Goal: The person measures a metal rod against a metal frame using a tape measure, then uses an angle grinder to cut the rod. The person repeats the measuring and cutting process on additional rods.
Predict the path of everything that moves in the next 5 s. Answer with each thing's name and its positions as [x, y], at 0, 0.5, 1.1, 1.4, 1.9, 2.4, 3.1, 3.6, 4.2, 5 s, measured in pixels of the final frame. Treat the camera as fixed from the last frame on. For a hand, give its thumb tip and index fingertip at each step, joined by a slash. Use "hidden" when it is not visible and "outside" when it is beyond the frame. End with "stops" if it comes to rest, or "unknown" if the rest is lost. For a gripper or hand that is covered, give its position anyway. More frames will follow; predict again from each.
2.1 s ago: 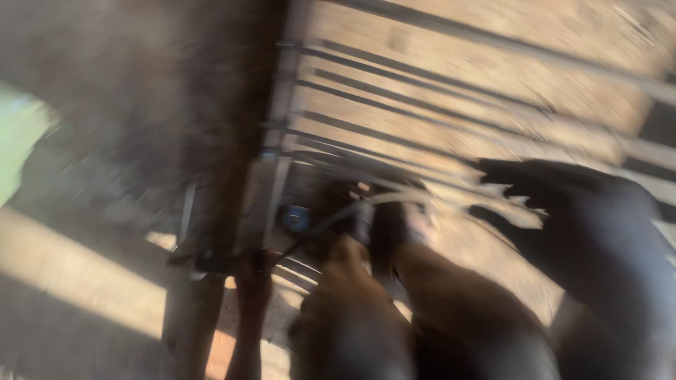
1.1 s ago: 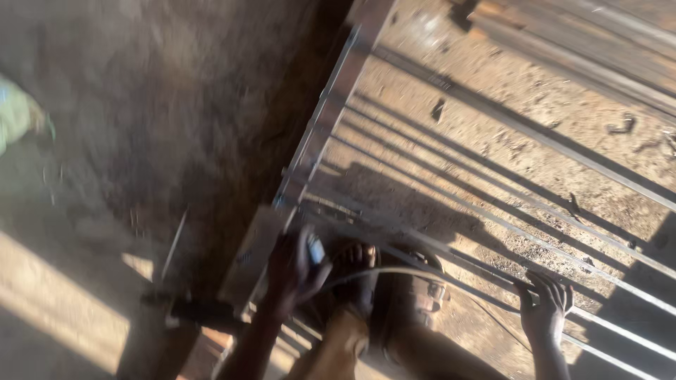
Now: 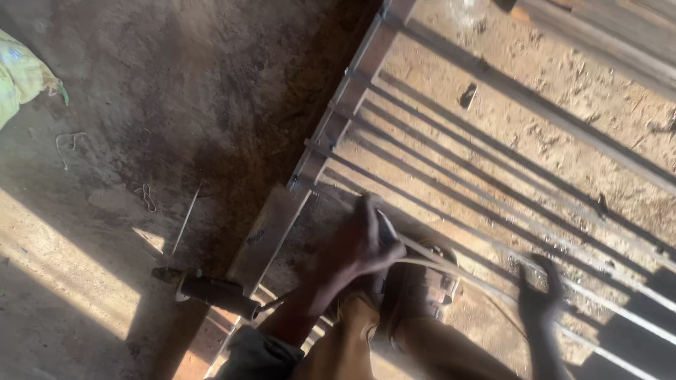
tape measure: [384, 232] [384, 255] [282, 256] [270, 261] [270, 251] [267, 250] [265, 251] [266, 255] [266, 255] [282, 230]
thin square metal rod: [486, 237] [486, 237] [486, 237] [486, 237] [469, 230] [475, 234] [471, 235] [470, 237] [472, 237] [484, 245]
left hand: [394, 245]/[376, 202] [398, 281]/[384, 235] [288, 248]/[286, 253] [272, 248]/[270, 251] [271, 240]/[267, 241] [267, 239]/[263, 241] [267, 241]/[263, 239] [266, 245]/[264, 248] [266, 244]/[262, 244] [283, 223]/[283, 227]
right hand: [518, 256]/[528, 243] [392, 266]/[382, 250] [458, 225]/[474, 214] [478, 223]/[482, 220] [475, 218]/[476, 221] [477, 219]/[476, 222] [478, 223]/[474, 224] [477, 227]/[472, 228] [476, 226]/[473, 226] [497, 197]/[496, 194]

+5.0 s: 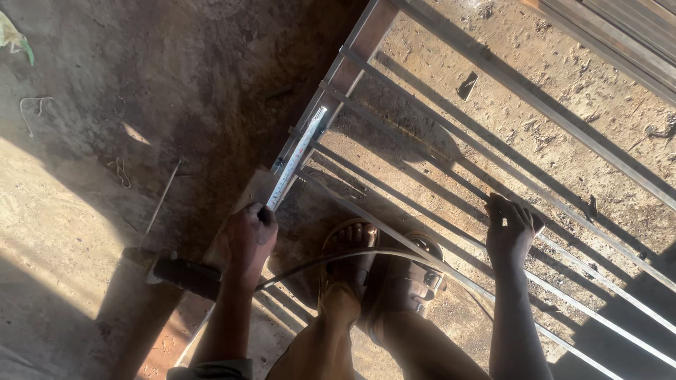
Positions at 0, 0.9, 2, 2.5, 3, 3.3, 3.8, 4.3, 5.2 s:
tape measure: [265, 215] [263, 214] [260, 216] [255, 224] [332, 233] [322, 235] [272, 186] [274, 186] [269, 189]
thin square metal rod: [486, 197] [477, 205] stops
thin square metal rod: [502, 164] [502, 164] [502, 164] [502, 164] [502, 164] [502, 164] [532, 164] [517, 172] [502, 178]
left hand: [267, 208]/[267, 212] [263, 210]/[264, 217] [261, 211]/[260, 218] [259, 219]/[259, 225] [336, 230]/[331, 236] [327, 231]/[322, 237] [274, 182]/[272, 186] [275, 182]/[274, 183] [272, 186]/[270, 190]
right hand: [489, 193]/[488, 190] [484, 197]/[484, 197] [481, 202]/[481, 201] [481, 207]/[489, 198] [406, 199]/[394, 203] [430, 203]/[421, 200] [500, 171]/[507, 161] [498, 169]/[498, 167] [495, 172]/[495, 168]

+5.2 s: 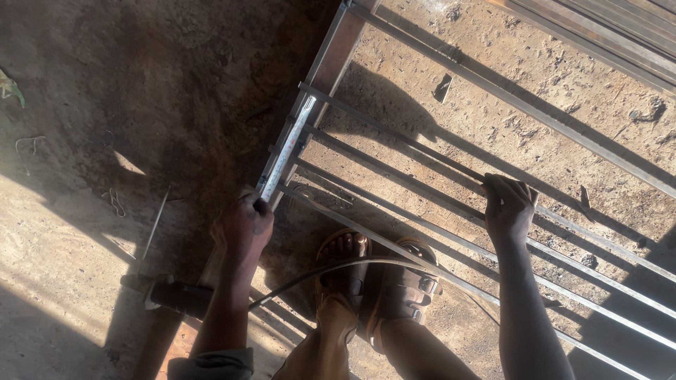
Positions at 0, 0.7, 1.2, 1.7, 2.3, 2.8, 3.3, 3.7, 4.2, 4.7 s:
tape measure: [260, 206] [260, 205] [261, 206] [259, 205] [255, 266] [255, 256] [255, 249] stops
thin square metal rod: [459, 239] [459, 239] [459, 239] [459, 239] [459, 239] [441, 232] [442, 222] stops
left hand: [262, 202]/[262, 207] [262, 201]/[261, 205] [261, 199]/[261, 202] [263, 198]/[263, 204] [260, 254]/[256, 258] [259, 243]/[255, 244] [258, 233]/[257, 238] stops
right hand: [481, 171]/[480, 166] [481, 170]/[481, 167] [481, 168]/[481, 165] [480, 170]/[480, 166] [426, 228]/[435, 218] [445, 215]/[441, 215] [448, 208]/[448, 206] stops

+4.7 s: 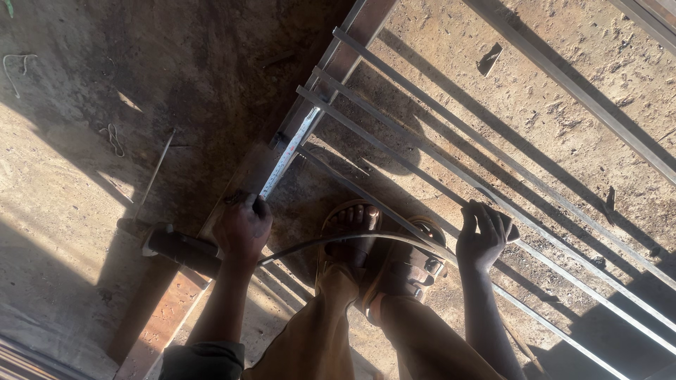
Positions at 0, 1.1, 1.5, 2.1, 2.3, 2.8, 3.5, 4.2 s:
tape measure: [259, 206] [230, 200] [231, 202] [233, 204] [248, 206] [257, 207] [258, 196] [268, 176]
thin square metal rod: [465, 204] [461, 211] [503, 231] [473, 225] [458, 211] [454, 203] [475, 220] [475, 220]
thin square metal rod: [475, 184] [475, 184] [475, 184] [475, 184] [475, 184] [475, 184] [485, 195] [509, 166]
left hand: [262, 194]/[259, 197] [246, 197]/[244, 201] unknown
right hand: [467, 189]/[466, 189] [528, 247]/[553, 242] [593, 274]/[599, 259] [556, 271]/[574, 259] [480, 230]/[497, 220] [466, 196]/[466, 196] [502, 197]/[502, 194] [526, 170]/[522, 168]

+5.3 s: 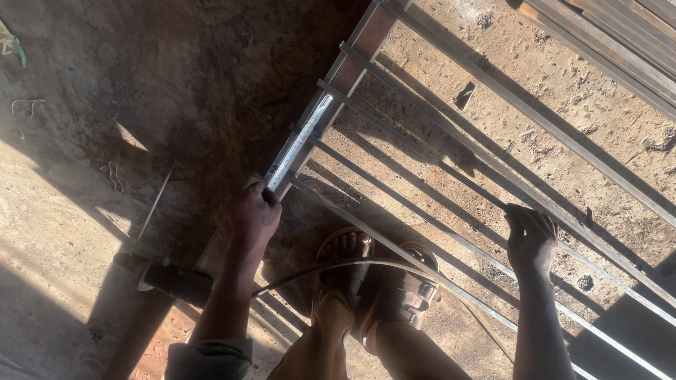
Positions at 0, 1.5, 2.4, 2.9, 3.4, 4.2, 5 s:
tape measure: [268, 196] [270, 176] [288, 161] [292, 160] [292, 156] [291, 146] [308, 126]
thin square metal rod: [505, 171] [512, 179] [519, 165] [522, 160] [523, 154] [526, 155] [499, 138]
left hand: [269, 194]/[266, 195] [272, 169]/[271, 177] [287, 158]/[283, 163] [289, 156]/[285, 162] [290, 154]/[287, 160] [296, 147]/[285, 149] [315, 128]/[304, 128]
right hand: [505, 203]/[503, 197] [543, 213]/[548, 199] [558, 190]/[556, 182] [548, 176]/[547, 168] [552, 173]/[552, 167] [550, 171]/[551, 164] [554, 176]/[562, 167]

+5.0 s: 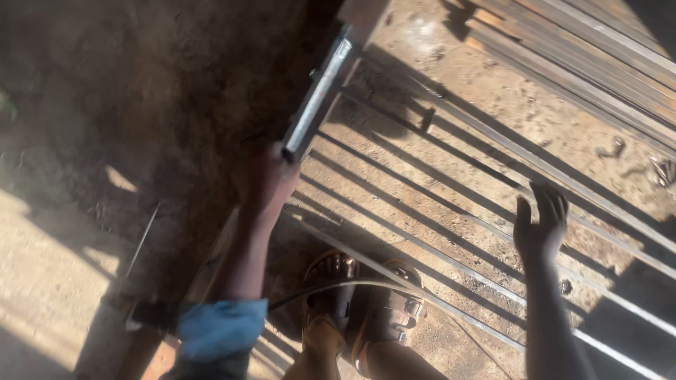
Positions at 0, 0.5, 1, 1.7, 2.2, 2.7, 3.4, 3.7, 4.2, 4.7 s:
tape measure: [287, 156] [242, 260] [247, 257] [244, 260] [245, 260] [244, 260] [257, 236] [260, 223] stops
thin square metal rod: [449, 261] [434, 249] [431, 247] [431, 250] [431, 248] [431, 249] [444, 260] stops
left hand: [294, 158]/[284, 159] [244, 250]/[241, 255] [246, 247]/[242, 255] [243, 251]/[240, 258] [244, 249]/[241, 258] [242, 249]/[240, 258] [257, 227]/[257, 232] [259, 220]/[257, 226] stops
right hand: [518, 187]/[524, 179] [439, 243]/[440, 240] [439, 239]/[440, 237] [438, 242]/[440, 239] [439, 242]/[440, 240] [438, 240]/[439, 240] [467, 213]/[480, 203] [470, 204]/[472, 201] [471, 206]/[472, 202] [469, 209]/[469, 206]

